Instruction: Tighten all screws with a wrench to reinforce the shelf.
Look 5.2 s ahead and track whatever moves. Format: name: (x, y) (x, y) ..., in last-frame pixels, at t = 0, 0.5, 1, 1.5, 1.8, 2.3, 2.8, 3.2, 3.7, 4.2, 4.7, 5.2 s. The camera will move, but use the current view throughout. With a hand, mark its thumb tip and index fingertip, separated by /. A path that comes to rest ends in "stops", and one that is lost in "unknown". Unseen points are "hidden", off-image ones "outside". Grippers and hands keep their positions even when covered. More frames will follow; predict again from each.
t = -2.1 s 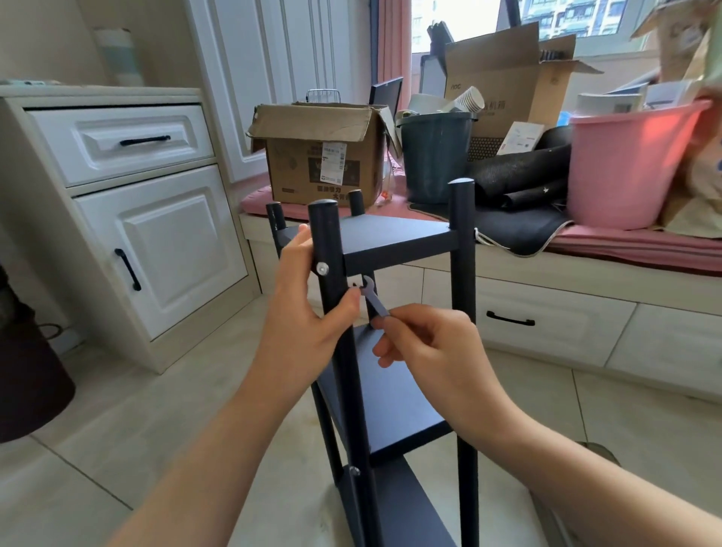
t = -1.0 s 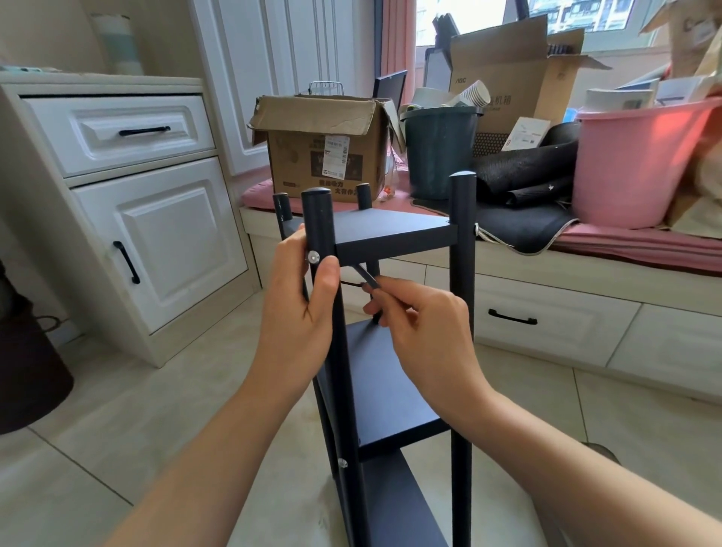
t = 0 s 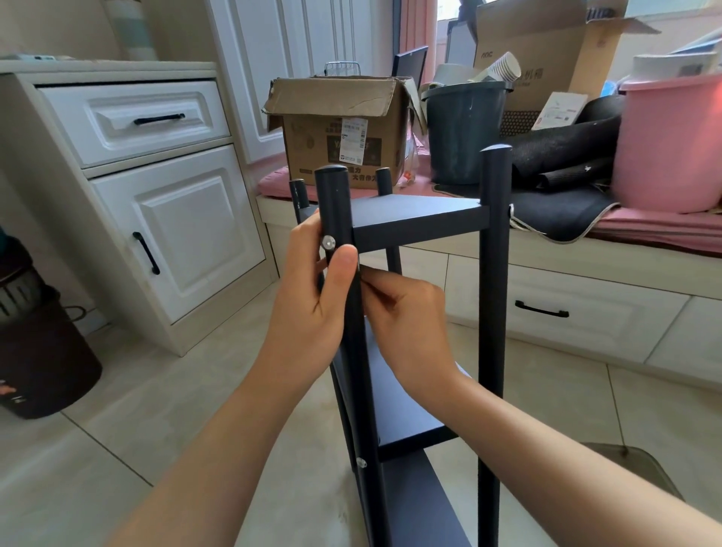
small silver wrench: (379, 266) (386, 261) (384, 261) (367, 265) (368, 266) (370, 268) (386, 262) (374, 265) (361, 262) (359, 264) (388, 267) (377, 269)
right hand: (358, 279)/(348, 298) (399, 277)/(381, 284) (400, 272)/(383, 276) (373, 283)/(364, 291) (358, 277)/(353, 294) (381, 283)/(367, 290) (400, 270)/(387, 268) (377, 277)/(367, 275) (361, 272)/(352, 272) (365, 274)/(352, 284) (402, 284)/(385, 283) (389, 279)/(376, 279)

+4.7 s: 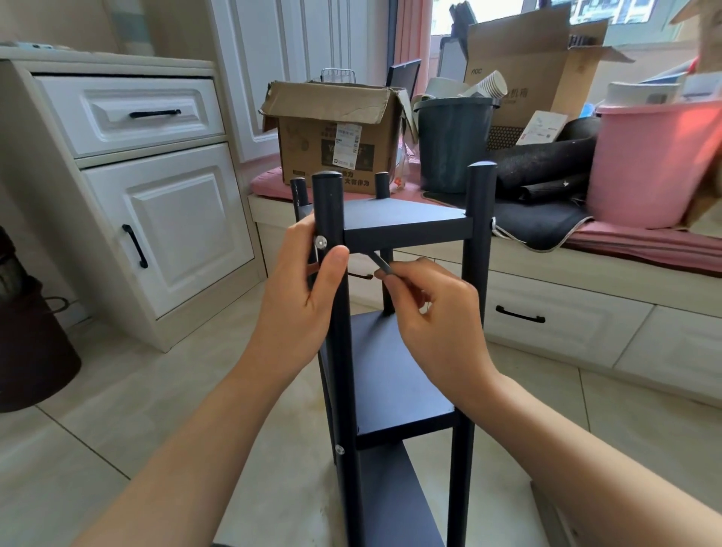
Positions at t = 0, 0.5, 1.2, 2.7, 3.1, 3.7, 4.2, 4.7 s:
black three-tier shelf: (381, 378) (380, 379) (371, 380) (392, 379) (431, 372) (447, 370) (465, 391) (470, 393)
small silver wrench: (380, 262) (370, 263) hidden (488, 285) (531, 294) (508, 308) (504, 322) (532, 309)
left hand: (340, 242)/(343, 219) (342, 241)/(344, 217) (337, 243)/(339, 217) (357, 270)/(326, 216) (395, 259)/(370, 218) (389, 245)/(359, 172) (528, 263)/(500, 214) (543, 275)/(502, 231)
right hand: (393, 277)/(377, 276) (381, 272)/(368, 273) (349, 272)/(345, 282) (481, 305)/(492, 325) (521, 316)/(531, 337) (508, 333)/(512, 355) (504, 331)/(496, 350) (543, 328)/(526, 341)

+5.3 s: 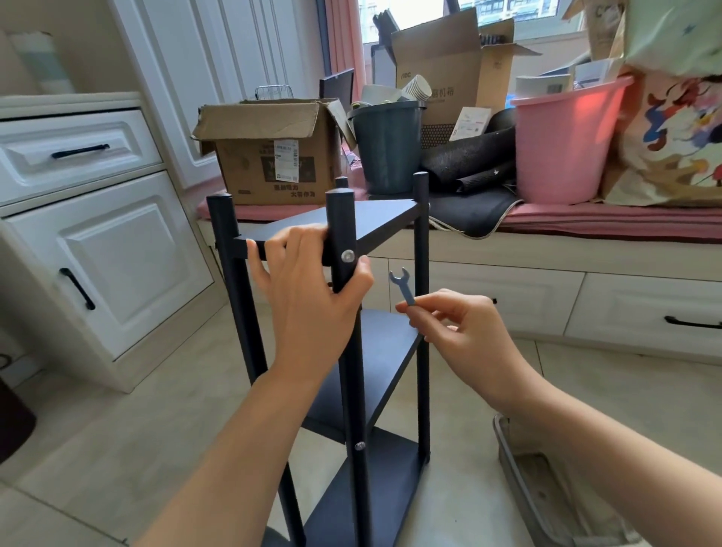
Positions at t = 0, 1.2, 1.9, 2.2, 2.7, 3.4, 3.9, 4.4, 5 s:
black three-tier shelf: (363, 374) (340, 386) (308, 386) (307, 385) (319, 385) (339, 388) (342, 387) (344, 376) (337, 375)
small silver wrench: (405, 289) (373, 292) (303, 303) (288, 305) (297, 314) (306, 312) (313, 310) (324, 307) (313, 296)
left hand: (358, 254)/(344, 254) (329, 255)/(323, 249) (255, 259)/(259, 245) (239, 269)/(248, 261) (245, 269)/(252, 262) (321, 301)/(299, 262) (326, 304)/(300, 264) (316, 291)/(289, 260) (300, 283)/(286, 250)
right hand: (408, 310)/(397, 308) (380, 310)/(370, 308) (320, 313)/(310, 325) (301, 314)/(300, 336) (312, 320)/(314, 356) (338, 299)/(328, 328) (334, 317)/(317, 328) (341, 315)/(327, 320) (318, 304)/(323, 316)

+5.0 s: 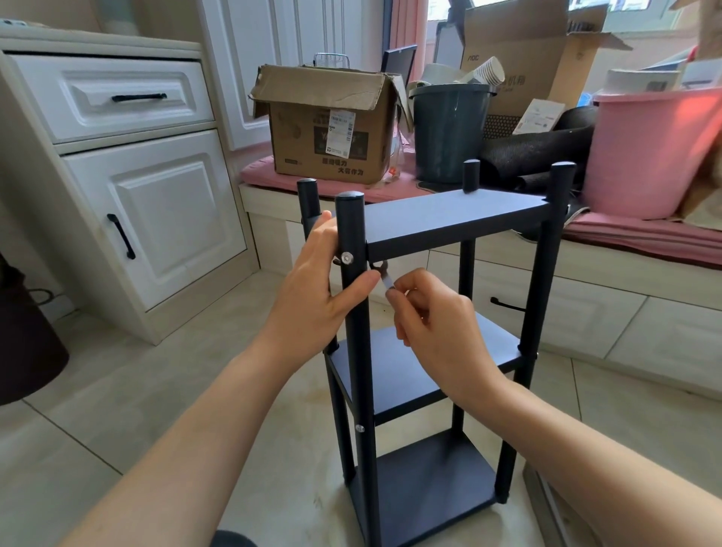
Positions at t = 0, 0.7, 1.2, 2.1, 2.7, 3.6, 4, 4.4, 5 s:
black three-tier shelf: (408, 370) (409, 362) (406, 362) (402, 349) (406, 357) (407, 354) (411, 353) (412, 354) (414, 359)
small silver wrench: (386, 279) (382, 275) (377, 269) (363, 262) (383, 265) (365, 263) (371, 263) (377, 263) (379, 261)
left hand: (377, 263)/(371, 224) (374, 262)/(367, 222) (371, 264)/(361, 226) (351, 249)/(358, 221) stops
right hand: (391, 289)/(394, 303) (390, 291)/(383, 291) (383, 281)/(376, 278) (362, 270)/(354, 266) (394, 276)/(383, 279) (370, 270)/(365, 269) (364, 267)/(356, 262) (385, 275)/(375, 279) (386, 271)/(377, 268)

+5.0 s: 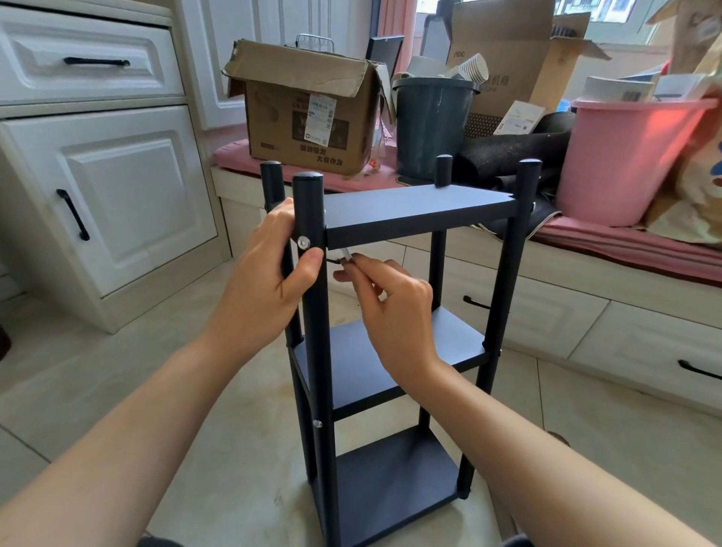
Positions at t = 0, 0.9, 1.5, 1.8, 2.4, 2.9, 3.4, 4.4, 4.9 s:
small silver wrench: (346, 255) (344, 257) (342, 258) (350, 258) (338, 257) hidden hidden (481, 292) (468, 295)
left hand: (316, 242)/(325, 210) (314, 245)/(328, 212) (315, 244)/(326, 213) (317, 245)/(330, 212) (320, 243)/(331, 218) (320, 242)/(330, 212) (315, 241)/(329, 209) (335, 276)/(320, 217) (299, 267)/(272, 188)
right hand: (353, 266)/(345, 263) (329, 260)/(325, 261) (345, 273)/(339, 279) (360, 269)/(353, 271) (346, 263)/(339, 264) (338, 257)/(334, 261) (324, 253)/(319, 258) (483, 307)/(472, 316) (474, 310)/(466, 320)

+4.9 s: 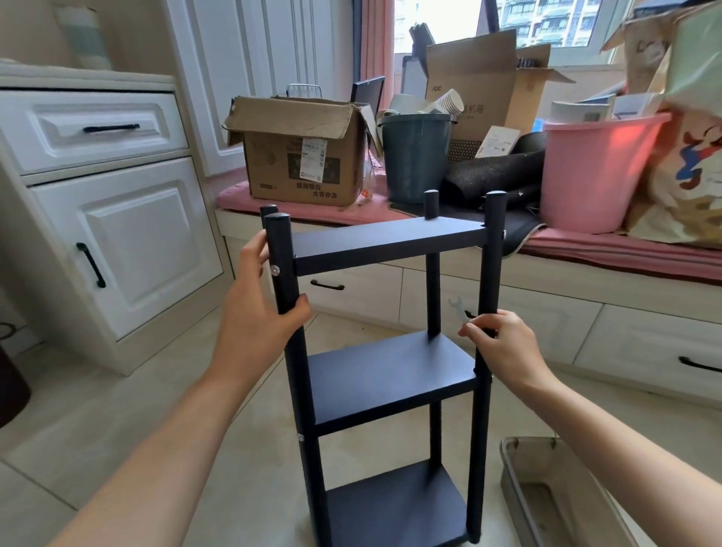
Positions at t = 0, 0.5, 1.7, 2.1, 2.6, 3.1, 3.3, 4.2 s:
black three-tier shelf: (386, 378) (381, 380) (367, 373) (357, 381) (365, 391) (383, 396) (397, 403) (415, 404)
small silver wrench: (459, 310) (465, 307) (391, 320) (364, 344) (362, 351) (385, 292) (381, 292) (390, 269)
left hand: (304, 298)/(277, 232) (293, 292)/(260, 229) (372, 266)/(349, 215) (400, 271)/(332, 223) (348, 275)/(321, 225) (347, 287)/(331, 239) (379, 290)/(363, 246) (372, 275)/(367, 238)
right hand: (466, 323)/(460, 333) (471, 320)/(462, 327) (404, 336)/(401, 348) (379, 351)/(381, 361) (375, 367)/(374, 376) (391, 316)/(385, 318) (388, 306)/(376, 312) (398, 289)/(383, 277)

